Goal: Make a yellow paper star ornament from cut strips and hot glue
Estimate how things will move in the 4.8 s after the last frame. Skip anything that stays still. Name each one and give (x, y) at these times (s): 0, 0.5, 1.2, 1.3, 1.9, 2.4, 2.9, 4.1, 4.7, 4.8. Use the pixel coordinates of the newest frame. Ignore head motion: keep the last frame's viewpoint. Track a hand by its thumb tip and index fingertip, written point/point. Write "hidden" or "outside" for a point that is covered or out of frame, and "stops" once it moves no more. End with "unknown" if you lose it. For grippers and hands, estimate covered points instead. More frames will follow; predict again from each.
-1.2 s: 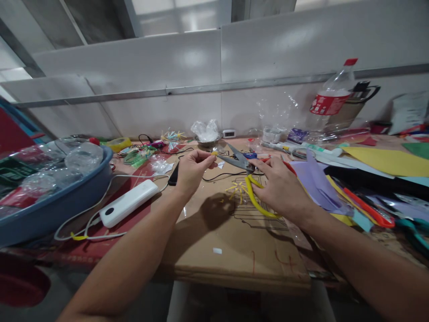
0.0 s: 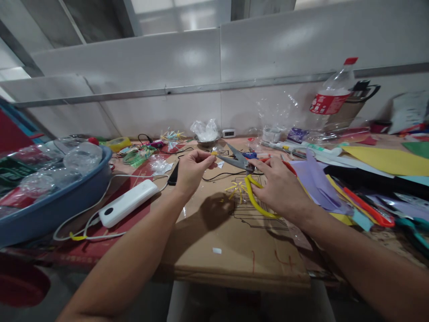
scissors with red and yellow handles: (251, 168) (250, 166) (250, 167) (250, 169) (250, 167) (248, 177) (262, 161) (255, 164) (250, 170) (250, 170)
small yellow paper piece: (214, 153) (214, 159) (214, 159) (214, 159) (214, 158) (212, 156) (229, 166) (232, 165) (213, 151) (214, 150)
left hand: (215, 156)/(212, 158) (216, 160)/(214, 162) (214, 161)/(214, 164) (214, 161)/(214, 164) (214, 160)/(214, 164) (210, 158)/(212, 160) (232, 169)/(227, 171) (236, 167)/(231, 171) (215, 153)/(212, 155) (215, 153)/(212, 156)
right hand: (252, 181)/(249, 160) (254, 180)/(251, 158) (256, 178)/(252, 157) (252, 182)/(248, 161) (255, 179)/(251, 157) (247, 186)/(241, 175) (249, 173)/(248, 154) (245, 173)/(245, 158) (254, 180)/(247, 162) (254, 180)/(247, 162)

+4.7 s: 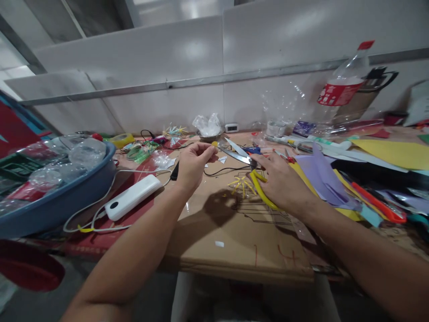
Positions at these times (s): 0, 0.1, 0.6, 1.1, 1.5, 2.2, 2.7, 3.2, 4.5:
small yellow paper piece: (215, 145) (216, 144) (218, 146) (218, 146) (217, 156) (216, 151) stops
left hand: (217, 147)/(213, 150) (217, 147)/(214, 150) (218, 149)/(216, 151) (217, 149)/(216, 152) (215, 157)/(215, 160) stops

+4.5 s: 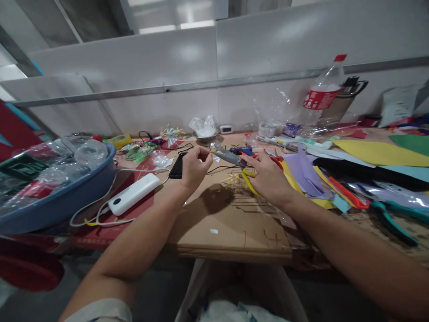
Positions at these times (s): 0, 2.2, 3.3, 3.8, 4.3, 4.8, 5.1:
scissors with red and yellow handles: (242, 164) (228, 217) stops
yellow paper strip star: (234, 181) (234, 181) (234, 181) (232, 179) (231, 179) (231, 177) (228, 174)
small yellow paper piece: (211, 152) (217, 163) (212, 180) (211, 180) hidden hidden hidden
left hand: (210, 156)/(209, 159) (219, 162)/(215, 163) (217, 182)/(211, 180) (215, 185)/(209, 180) (220, 174)/(214, 178) (230, 173)/(223, 171) (229, 169)/(220, 162)
right hand: (250, 173)/(240, 157) (239, 218)/(233, 213) (251, 156)/(249, 157) (227, 186)/(228, 172) (232, 186)/(230, 174) (236, 178)/(234, 173) (232, 179)/(230, 170)

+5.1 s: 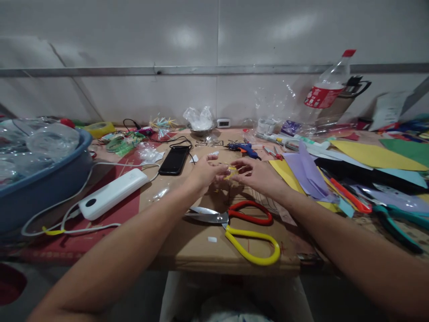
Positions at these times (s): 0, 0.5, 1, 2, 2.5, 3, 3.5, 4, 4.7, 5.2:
yellow paper strip star: (229, 171) (223, 145) (217, 140) (205, 139) (207, 138) (209, 139) (209, 138) (206, 139) (211, 143) (217, 145)
blue hot glue gun: (246, 149) (247, 149) (251, 145) (263, 132) (259, 139) (258, 140) (259, 139) stops
left hand: (230, 166)/(219, 157) (221, 157)/(217, 150) (213, 151)/(207, 144) (207, 148)/(201, 145) (210, 148)/(203, 145) (215, 149)/(206, 147) (215, 150)/(207, 147) (214, 149)/(204, 145) (218, 153)/(210, 145) (223, 156)/(215, 151)
right hand: (232, 176)/(230, 166) (251, 147)/(253, 143) unknown

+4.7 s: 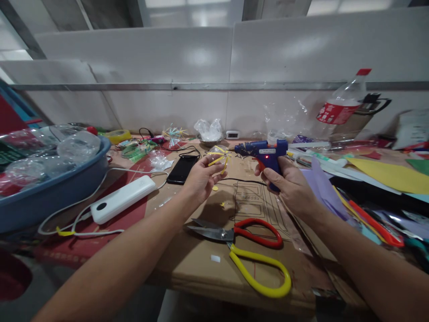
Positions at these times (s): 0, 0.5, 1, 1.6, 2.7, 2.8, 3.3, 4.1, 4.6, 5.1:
yellow paper strip star: (219, 156) (225, 159) (248, 175) (246, 186) (247, 192) (247, 192) (247, 191) (226, 155) (219, 154) (220, 155)
blue hot glue gun: (269, 155) (271, 155) (272, 154) (260, 160) (259, 160) (260, 160) (260, 159) (280, 146) (263, 159) (262, 160)
left hand: (226, 166)/(219, 157) (230, 170)/(223, 164) (250, 188)/(244, 177) (245, 184)/(245, 180) (250, 192)/(243, 191) (249, 191)/(243, 190) (249, 190)/(245, 188) (223, 158)/(221, 160) (216, 156)/(217, 156) (218, 157)/(217, 158)
right hand: (263, 167)/(260, 168) (268, 162)/(264, 161) (268, 161)/(268, 163) (260, 167)/(255, 165) (260, 172)/(252, 167) (260, 172)/(253, 166) (261, 170)/(254, 165) (274, 161)/(267, 156) (258, 173)/(251, 166) (257, 175)/(250, 165)

